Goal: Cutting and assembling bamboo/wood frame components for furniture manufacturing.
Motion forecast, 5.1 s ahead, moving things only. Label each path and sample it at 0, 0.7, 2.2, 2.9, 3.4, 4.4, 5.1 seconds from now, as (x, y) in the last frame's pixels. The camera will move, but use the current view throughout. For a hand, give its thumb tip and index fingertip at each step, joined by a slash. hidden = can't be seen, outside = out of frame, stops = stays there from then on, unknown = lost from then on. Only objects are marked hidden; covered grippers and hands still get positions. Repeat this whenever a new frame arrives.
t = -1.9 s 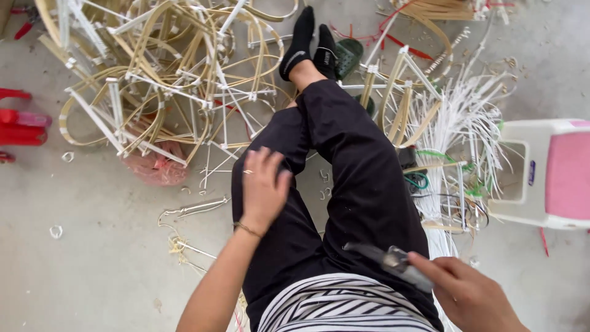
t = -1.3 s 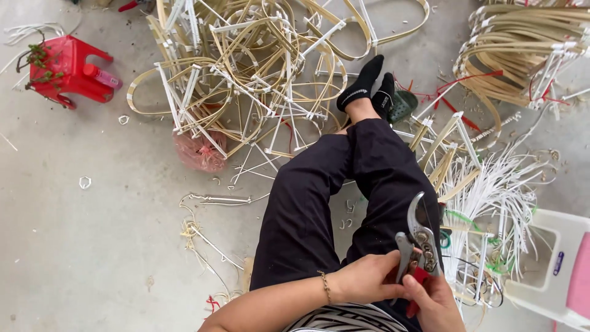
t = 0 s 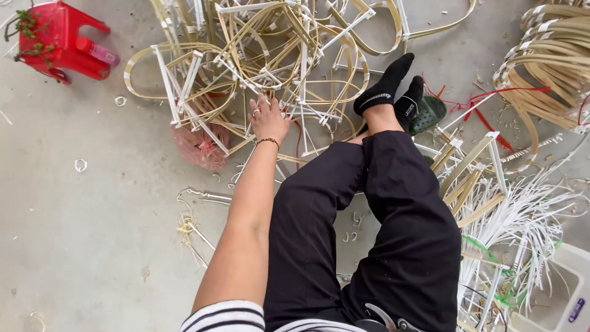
grey work glove with red cuff: (504, 259) (504, 259) (504, 259) (472, 256) (554, 308) (573, 300) outside
U-shaped bamboo frame with white crossbars: hidden (408, 185) (395, 217) (409, 230) (395, 226) (422, 241) (405, 223)
left hand: (290, 120)/(276, 101) (359, 282)/(342, 243) (380, 253)/(390, 242) (385, 265)/(398, 257) (384, 277)/(394, 256) (373, 296)/(383, 263) (372, 292)/(384, 265)

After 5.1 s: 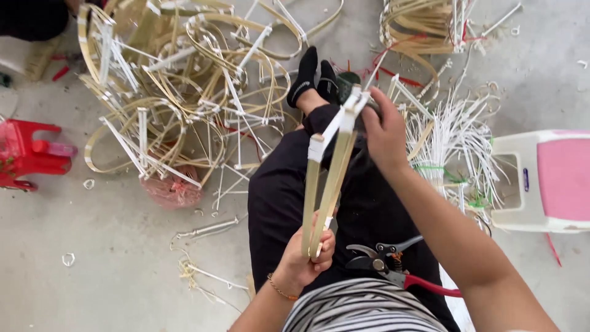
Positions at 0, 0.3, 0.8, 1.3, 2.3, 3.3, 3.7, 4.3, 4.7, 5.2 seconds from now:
grey work glove with red cuff: (369, 115) (341, 238) (332, 197) (326, 192) (374, 198) (362, 217) (345, 257) (334, 237) (326, 153) (341, 141)
U-shaped bamboo frame with white crossbars: (327, 171) (310, 133) (383, 210) (346, 190) hidden hidden hidden hidden hidden hidden
U-shaped bamboo frame with white crossbars: hidden hidden hidden hidden (223, 60) (311, 161) (307, 176) (316, 157) (351, 171) (338, 179)
left hand: (324, 232)/(330, 211) (287, 197)/(284, 181) (310, 218)/(322, 200) (314, 241)/(321, 217) (247, 113)/(242, 108) (208, 162)/(212, 137) (276, 190)/(277, 174) (287, 204)/(286, 183) (310, 227)/(314, 198) (310, 237)/(319, 214)
right hand: (359, 129)/(358, 114) (353, 206)/(336, 182) (331, 192)/(329, 187) (330, 173)/(338, 152) (369, 185)/(365, 188) (340, 226)/(336, 218) (321, 263)/(322, 248) (334, 222)/(322, 200) (316, 148)/(334, 127) (320, 187)/(330, 156)

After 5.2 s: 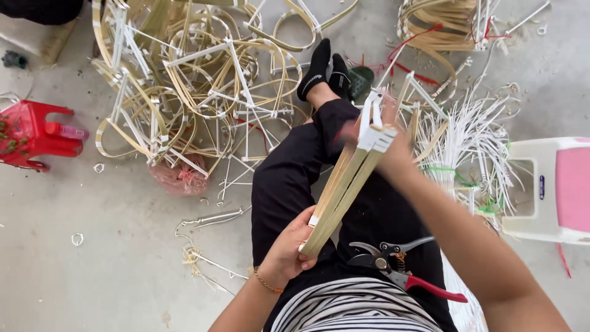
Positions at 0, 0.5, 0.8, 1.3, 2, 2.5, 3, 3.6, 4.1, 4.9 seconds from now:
grey work glove with red cuff: (355, 136) (346, 226) (351, 185) (345, 185) (358, 164) (375, 199) (374, 190) (339, 152) (412, 164) (344, 191)
U-shaped bamboo frame with white crossbars: (350, 175) (326, 156) (387, 155) (367, 173) (367, 202) hidden hidden hidden hidden hidden
U-shaped bamboo frame with white crossbars: hidden hidden hidden hidden hidden hidden (246, 74) (304, 146) (390, 103) (378, 169)
U-shaped bamboo frame with white crossbars: hidden hidden hidden hidden hidden hidden hidden (231, 177) (309, 208) (320, 225)
left hand: (320, 233)/(330, 209) (290, 210)/(291, 192) (277, 211)/(275, 184) (311, 215)/(319, 194) (286, 222)/(292, 203) (270, 135)/(265, 134) (258, 111)/(257, 97) (313, 179)/(320, 163) (279, 233)/(283, 213) (329, 214)/(342, 201)
right hand: (331, 182)/(342, 152) (334, 191)/(332, 199) (339, 190)/(335, 190) (342, 179)/(343, 158) (346, 158)/(359, 134) (385, 171)/(378, 182) (386, 162)/(377, 173) (329, 171)/(335, 148) (420, 137)/(421, 143) (346, 179)/(349, 151)

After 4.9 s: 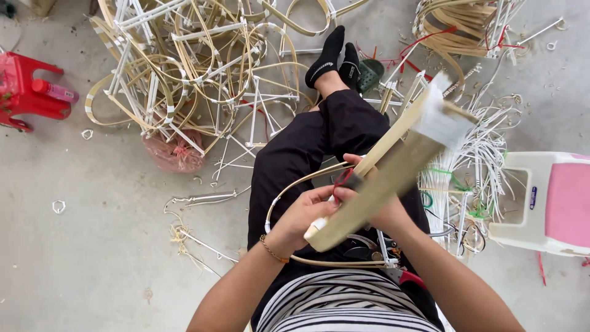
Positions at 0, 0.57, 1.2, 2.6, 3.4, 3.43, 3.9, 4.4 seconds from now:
grey work glove with red cuff: (355, 184) (363, 216) (363, 195) (335, 195) (348, 208) (348, 209) (326, 201) (359, 174)
U-shaped bamboo frame with white crossbars: (392, 166) (356, 125) (365, 157) hidden hidden hidden hidden hidden
U-shaped bamboo frame with white crossbars: (323, 217) (323, 217) (323, 217) (361, 184) (405, 211) (400, 214) (398, 185) (361, 185)
left hand: (338, 206)/(351, 194) (281, 179)/(272, 156) (338, 208)/(346, 194) (324, 219)/(334, 210) (310, 211)/(318, 195) (315, 217)/(322, 198) (320, 215)/(328, 202) (277, 198)/(281, 192)
right hand: (358, 172)/(363, 145) (368, 190)/(353, 168) (358, 176)/(370, 143) (337, 180)/(344, 142) (343, 183)/(337, 184) (343, 183)/(336, 184) (324, 189)/(340, 155) (370, 145)/(365, 142)

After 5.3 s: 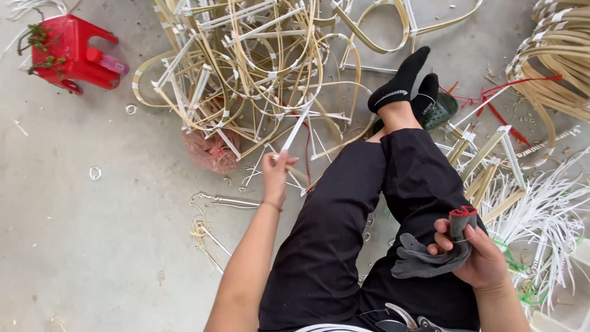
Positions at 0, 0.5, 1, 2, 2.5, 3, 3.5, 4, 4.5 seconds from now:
grey work glove with red cuff: (438, 251) (403, 241) (403, 254) (529, 282) (503, 286) (480, 290) stops
U-shaped bamboo frame with white crossbars: (313, 148) (236, 204) (403, 279) (227, 48) hidden hidden hidden hidden hidden
U-shaped bamboo frame with white crossbars: (493, 171) (493, 171) (493, 171) (493, 171) (496, 185) (443, 186) (399, 239) (385, 262) (326, 250)
left hand: (281, 156)/(277, 160) (221, 203)/(205, 179) outside/(318, 252) (269, 140)/(253, 122) (348, 209)/(339, 184) (359, 188)/(389, 193) (321, 203)/(335, 229) (316, 213)/(318, 187) (302, 189)/(311, 175)
right hand: (471, 228)/(452, 215) (396, 237)/(401, 196) (407, 256)/(397, 236) (524, 268)/(531, 255) (454, 206)/(469, 197) (425, 274)/(421, 253) (494, 268)/(471, 236) (454, 312)/(442, 294) outside/(420, 308)

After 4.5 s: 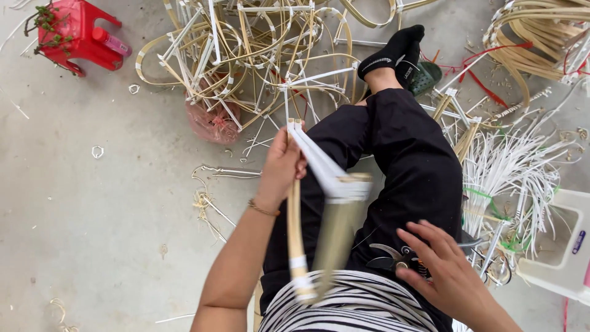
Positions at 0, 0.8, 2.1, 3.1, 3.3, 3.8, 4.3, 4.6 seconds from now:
red-handled pruning shears: (406, 261) (419, 245) (414, 241) (408, 215) (421, 207) (403, 208) (435, 249) (429, 259)
U-shaped bamboo frame with white crossbars: (323, 207) (373, 269) (378, 275) (378, 272) (336, 219) (325, 272) (329, 262) (305, 247)
left hand: (298, 141)/(307, 129) (368, 209)/(381, 198) (385, 214)/(392, 215) (376, 202)/(386, 202) (323, 152)/(329, 140) (351, 212)/(356, 203) (357, 200)/(372, 198) (358, 198)/(371, 195)
right hand: (408, 275)/(410, 238) (416, 281)/(404, 265) (415, 285)/(409, 223) (405, 248)/(405, 227) (409, 242)/(404, 215) (402, 242)/(395, 215) (450, 268)/(454, 234) (448, 285)/(444, 245)

